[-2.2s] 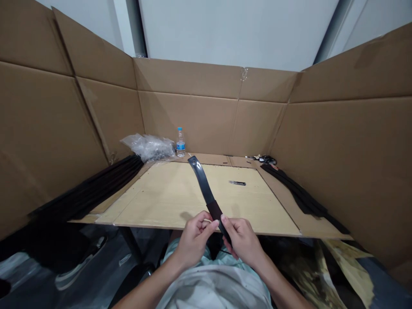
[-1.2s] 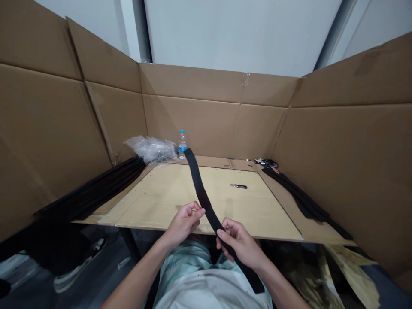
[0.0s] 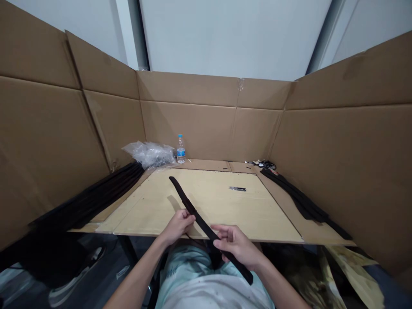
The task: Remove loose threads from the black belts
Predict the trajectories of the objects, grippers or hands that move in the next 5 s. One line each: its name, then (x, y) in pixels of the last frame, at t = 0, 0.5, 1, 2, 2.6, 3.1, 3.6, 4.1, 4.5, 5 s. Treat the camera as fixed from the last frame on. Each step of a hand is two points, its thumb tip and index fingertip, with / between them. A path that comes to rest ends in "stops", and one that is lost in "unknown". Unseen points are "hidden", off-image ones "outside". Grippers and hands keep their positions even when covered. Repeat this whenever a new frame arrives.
black strap wrapped with dark cord: (198, 220) (196, 212) (194, 205) (191, 206) (193, 204) (190, 200) (198, 201) (196, 198) (198, 200) (193, 201)
left hand: (197, 214)/(189, 223) (195, 211)/(187, 219) (197, 207)/(190, 215) (196, 207)/(184, 218) (195, 202)/(187, 217) (195, 199)/(190, 213) (198, 202)/(191, 214) (200, 201)/(195, 211) (199, 201)/(193, 215) (196, 200)/(191, 213)
right hand: (213, 242)/(208, 235) (218, 240)/(216, 244) (222, 229)/(214, 225) (234, 244)/(228, 239) (226, 228)/(231, 232) (227, 218)/(226, 220) (225, 232)/(231, 226) (227, 220)/(224, 219) (224, 237)/(230, 229) (228, 225)/(224, 216)

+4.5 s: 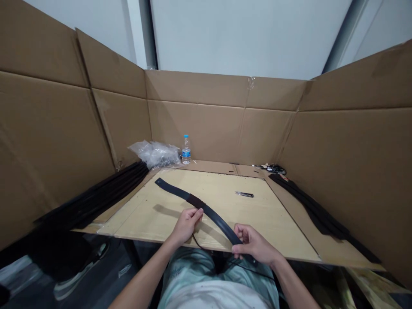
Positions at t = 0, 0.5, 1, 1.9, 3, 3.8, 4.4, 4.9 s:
right hand: (231, 250)/(237, 240) (235, 236)/(230, 225) (234, 242)/(236, 232) (234, 246)/(235, 233) (234, 236)/(233, 233) (234, 250)/(238, 234) (234, 246)/(228, 230) (234, 233)/(228, 227)

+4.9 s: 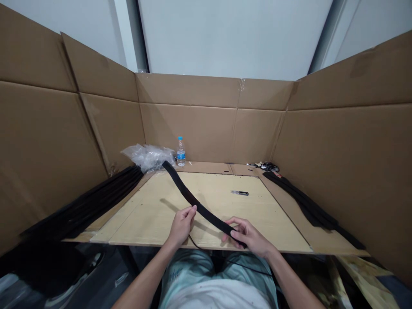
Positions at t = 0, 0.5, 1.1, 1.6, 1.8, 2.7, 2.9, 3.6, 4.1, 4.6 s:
left hand: (197, 206)/(189, 220) (198, 209)/(190, 221) (198, 209)/(192, 220) (199, 209)/(190, 223) (200, 209)/(191, 222) (195, 207)/(187, 219) (193, 207)/(186, 218) (195, 208)/(187, 221) (196, 206)/(192, 218) (202, 214)/(196, 221)
right hand: (230, 232)/(224, 226) (229, 247)/(226, 233) (229, 228)/(223, 220) (228, 235)/(231, 227) (231, 225)/(229, 229) (220, 237)/(223, 223) outside (222, 232)/(221, 224) (228, 220)/(229, 235) (227, 226)/(223, 218)

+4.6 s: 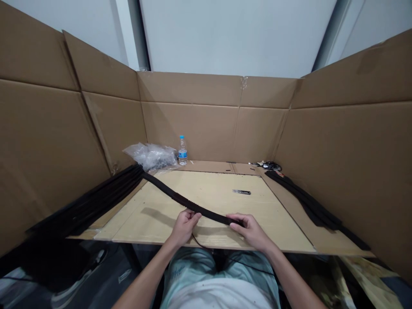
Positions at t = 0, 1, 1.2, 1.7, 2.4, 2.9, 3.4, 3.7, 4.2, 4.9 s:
black strap wrapped with dark cord: (191, 205) (199, 206) (203, 208) (201, 210) (218, 222) (218, 222) (217, 222) (217, 222) (219, 225) (216, 222)
left hand: (204, 213)/(198, 219) (206, 217)/(204, 223) (206, 214)/(205, 224) (210, 215)/(199, 227) (229, 232)/(225, 237) (227, 232)/(224, 223) (228, 235)/(226, 235) (227, 232)/(223, 233) (229, 234)/(225, 238) (220, 229)/(216, 232)
right hand: (229, 224)/(225, 217) (237, 259)/(243, 244) (225, 235)/(238, 240) (218, 244)/(226, 239) (223, 228)/(225, 231) (223, 226)/(224, 231) (225, 224)/(222, 233) (225, 223)/(232, 237) (224, 225)/(228, 234) (226, 235)/(223, 229)

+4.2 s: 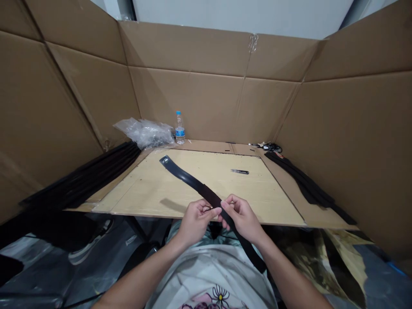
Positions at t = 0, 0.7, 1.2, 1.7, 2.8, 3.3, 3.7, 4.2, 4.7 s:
black strap wrapped with dark cord: (216, 202) (213, 199) (208, 194) (204, 194) (193, 185) (192, 182) (193, 185) (195, 185) (191, 181)
left hand: (226, 210)/(222, 214) (217, 205)/(213, 208) (208, 194)/(201, 200) (207, 196)/(203, 194) (200, 188)/(196, 189) (196, 185)/(193, 194) (196, 187)/(186, 196) (200, 190)/(190, 197) (198, 187)/(198, 188)
right hand: (221, 202)/(224, 210) (223, 211)/(220, 205) (223, 201)/(210, 196) (215, 219)/(209, 208) (223, 212)/(224, 209) (225, 202)/(221, 201) (220, 210)/(219, 203) (225, 208)/(229, 206) (228, 201)/(224, 195)

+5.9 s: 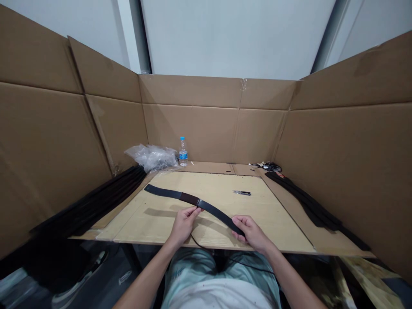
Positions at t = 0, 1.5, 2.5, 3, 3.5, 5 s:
black strap wrapped with dark cord: (198, 202) (192, 203) (195, 207) (196, 205) (195, 206) (202, 210)
left hand: (202, 209)/(203, 216) (201, 208)/(201, 214) (203, 212)/(200, 221) (203, 210)/(198, 222) (203, 213)/(200, 224) (204, 213)/(196, 227)
right hand: (231, 218)/(234, 229) (228, 222)/(227, 221) (227, 227)/(223, 219) (225, 232)/(235, 231) (220, 248)/(228, 240) (218, 235)/(221, 235)

